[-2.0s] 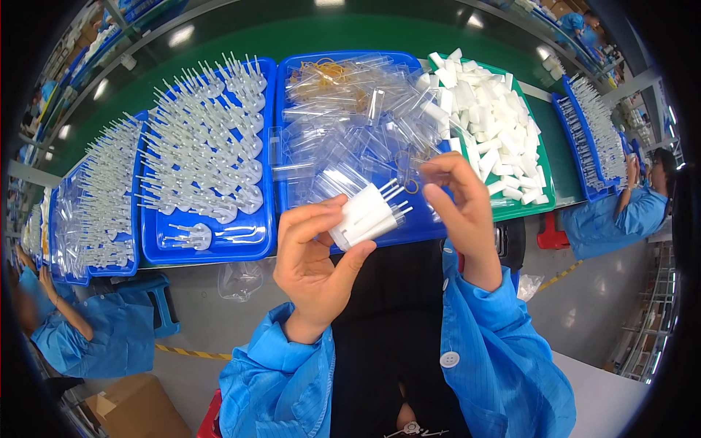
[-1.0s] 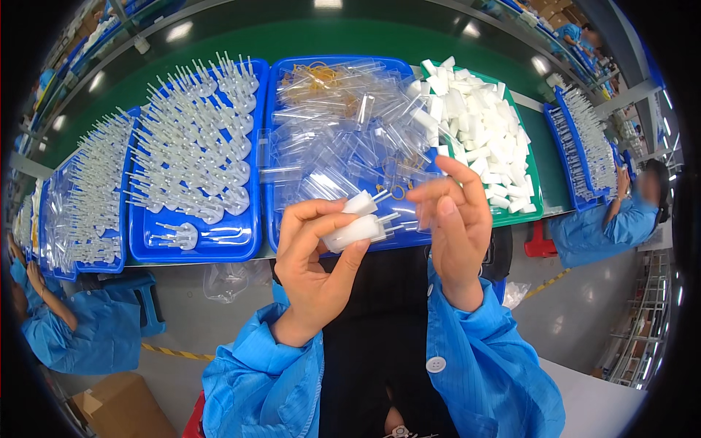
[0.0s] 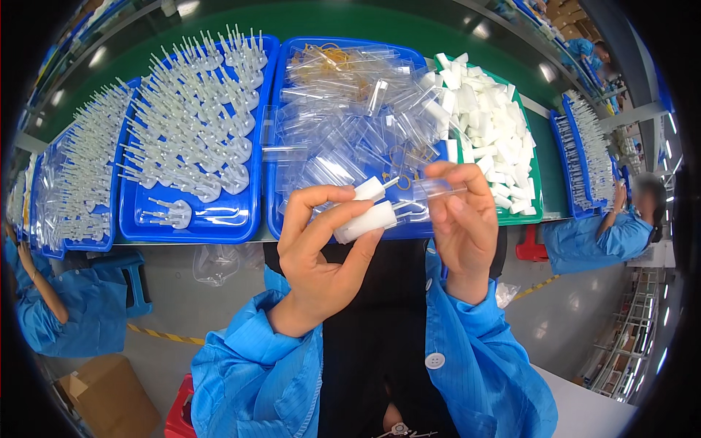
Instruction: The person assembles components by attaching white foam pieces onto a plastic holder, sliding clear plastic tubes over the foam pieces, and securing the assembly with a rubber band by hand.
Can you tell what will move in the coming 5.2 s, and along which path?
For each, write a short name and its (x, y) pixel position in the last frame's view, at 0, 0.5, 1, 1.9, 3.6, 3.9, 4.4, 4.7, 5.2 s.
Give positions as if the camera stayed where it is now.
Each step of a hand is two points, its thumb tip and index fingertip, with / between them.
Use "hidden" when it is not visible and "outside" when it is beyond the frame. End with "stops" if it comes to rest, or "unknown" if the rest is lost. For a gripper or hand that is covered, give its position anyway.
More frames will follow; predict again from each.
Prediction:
pronged plastic holder with white foam pieces: (366, 212) (363, 211) (366, 213) (396, 203) (351, 211) (358, 214) (371, 208) (388, 204) (401, 205)
clear plastic tube: (438, 189) (421, 207) (418, 208) (410, 190) hidden hidden hidden hidden hidden
clear plastic tube: hidden hidden hidden hidden (412, 230) (402, 229) (439, 187) (450, 191) (448, 204)
left hand: (375, 229)/(368, 203) (374, 228)/(365, 203) (373, 229)/(372, 206) (398, 228)/(385, 192) (363, 225)/(351, 203) (365, 227)/(358, 198) (376, 223)/(374, 196) (389, 221)/(389, 193) (403, 220)/(404, 193)
right hand: (459, 191)/(450, 170) (439, 208)/(448, 183) (433, 210)/(443, 188) (378, 227)/(440, 166) (405, 239)/(410, 212) (407, 242)/(408, 215) (452, 203)/(457, 182) (457, 200)/(469, 176) (457, 211)/(469, 185)

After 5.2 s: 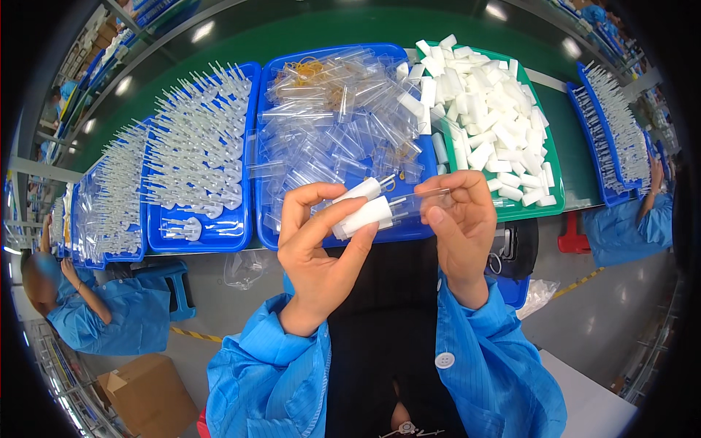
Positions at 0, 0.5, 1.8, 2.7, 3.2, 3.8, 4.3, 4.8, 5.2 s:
pronged plastic holder with white foam pieces: (364, 209) (370, 214) (235, 200) (320, 219) (333, 222) (338, 229) (353, 228) (356, 230) (368, 220)
clear plastic tube: hidden hidden hidden (373, 210) (381, 251) (420, 206) (415, 222) (409, 221) (408, 204)
left hand: (370, 224)/(362, 198) (374, 230)/(367, 205) (253, 221)/(210, 192) (330, 241)/(311, 217) (349, 240)/(334, 217) (354, 242)/(344, 223) (368, 244)/(354, 217) (369, 242)/(361, 220) (380, 238)/(377, 215)
right hand: (429, 210)/(445, 180) (429, 216)/(447, 187) (332, 235)/(336, 193) (371, 233)/(366, 195) (381, 264)/(376, 228) (432, 217)/(429, 191) (433, 217)/(438, 202) (431, 217)/(435, 202) (425, 206)/(431, 189)

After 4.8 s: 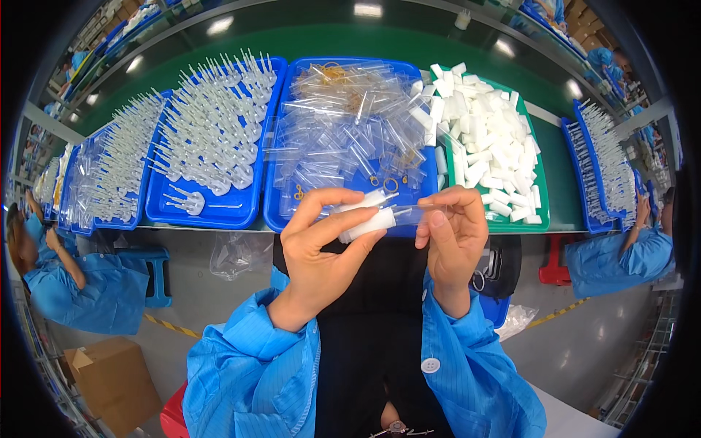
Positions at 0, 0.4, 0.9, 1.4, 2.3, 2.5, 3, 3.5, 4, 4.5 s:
pronged plastic holder with white foam pieces: (366, 217) (382, 204) (382, 199) (375, 226) (350, 210) (343, 213) (328, 220) (335, 222) (327, 217) (323, 180)
clear plastic tube: (414, 215) (413, 201) (402, 185) hidden hidden hidden hidden hidden hidden hidden
yellow rubber band: hidden hidden hidden hidden hidden hidden hidden hidden (355, 63) (385, 104)
left hand: (375, 230)/(373, 207) (386, 228)/(389, 203) (391, 225)/(378, 188) (365, 251)/(383, 184) (309, 190)/(351, 175) (288, 192)/(330, 173) (263, 193)/(291, 172) (267, 192)/(296, 177) (272, 198)/(289, 172) (262, 169)/(283, 144)
right hand: (435, 212)/(438, 201) (430, 203)/(435, 191) (374, 226)/(420, 176) (381, 256)/(402, 190) (343, 226)/(357, 173) (345, 209)/(351, 141) (347, 62)/(348, 59) (350, 62)/(350, 61) (343, 55)/(346, 55) (350, 90)/(342, 80)

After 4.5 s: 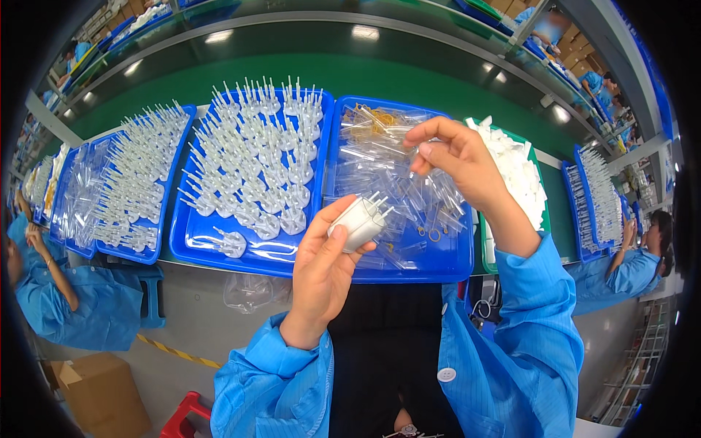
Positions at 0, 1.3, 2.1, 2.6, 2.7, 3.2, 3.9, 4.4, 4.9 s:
pronged plastic holder with white foam pieces: (359, 222) (374, 229) (383, 233) (412, 149) (436, 102) (438, 95) stops
yellow rubber band: (417, 149) (398, 225) (382, 233) (409, 152) (415, 138) (436, 98) stops
pronged plastic holder: (231, 244) (231, 244) (231, 244) (231, 244) (231, 244) (226, 247) (284, 263) (381, 247) (428, 261)
white foam piece: hidden hidden hidden hidden hidden hidden (488, 125) (537, 202) (494, 256)
left hand: (339, 225)/(351, 197) (354, 240)/(366, 209) (386, 262)/(378, 221) (323, 256)/(297, 214) (259, 263)/(232, 246) (233, 255)/(217, 246) (290, 273)/(278, 241) (391, 267)/(380, 233) (430, 283)/(421, 247)
right hand: (419, 150)/(407, 136) (389, 253)/(395, 219) (396, 264)/(407, 212) (412, 144)/(416, 127) (429, 96)/(439, 85) (457, 100)/(468, 91) (490, 130)/(492, 122) (547, 210)/(546, 190) (505, 260)/(514, 254)

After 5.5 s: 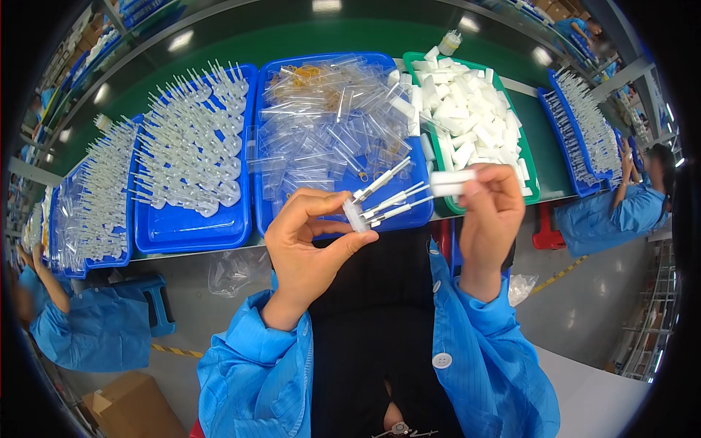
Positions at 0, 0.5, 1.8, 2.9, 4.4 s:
pronged plastic holder: (366, 210) (371, 216) (339, 215) (328, 210) (335, 204)
white foam piece: (452, 183) (413, 202) (350, 217) (340, 211) (346, 208)
white foam piece: hidden hidden (400, 106) (396, 171) (371, 186)
left hand: (370, 234)/(349, 196) (379, 239)/(359, 203) (334, 240)/(315, 200) (324, 231)/(307, 199) (324, 224)/(312, 194)
right hand: (465, 187)/(477, 178) (433, 202)/(444, 189) (411, 117)/(412, 103) (412, 166)/(420, 155) (391, 177)/(394, 166)

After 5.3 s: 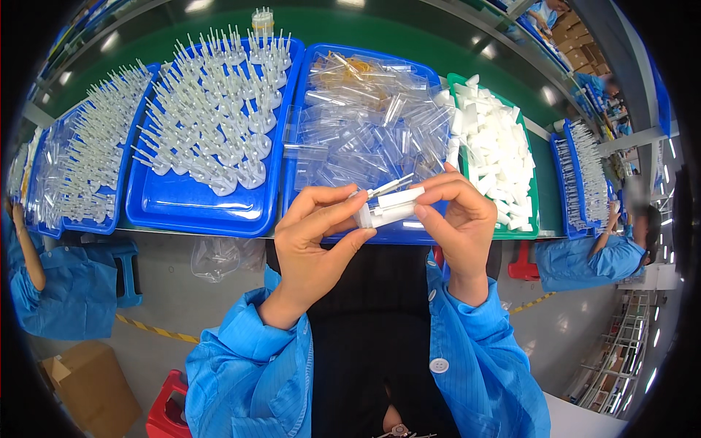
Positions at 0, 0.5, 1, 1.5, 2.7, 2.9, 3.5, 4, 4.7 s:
pronged plastic holder: (378, 208) (375, 208) (355, 198) (367, 206) (379, 216) (378, 212) (379, 210) (378, 215) (367, 206)
white foam piece: (392, 215) (384, 215) (365, 206) (376, 214) (392, 225) (392, 220) (391, 221) (390, 225) (380, 219)
white foam piece: (400, 198) (380, 202) (361, 197) (374, 206) hidden hidden hidden hidden hidden
white foam piece: hidden hidden hidden (446, 97) (425, 199) (422, 191) (405, 200) (387, 211) (375, 207)
left hand: (368, 231)/(366, 192) (361, 231)/(357, 195) (346, 222)/(332, 177) (353, 229)/(343, 185) (368, 237)/(364, 200) (368, 236)/(363, 198) (365, 233)/(363, 197) (370, 235)/(366, 197) (356, 231)/(345, 186)
right hand: (416, 206)/(422, 203) (454, 190)/(461, 172) (434, 189)/(438, 173) (443, 99)/(442, 91) (443, 196)/(449, 182) (440, 190)/(444, 174) (430, 200)/(430, 185) (434, 208)/(429, 197) (458, 132)/(457, 118)

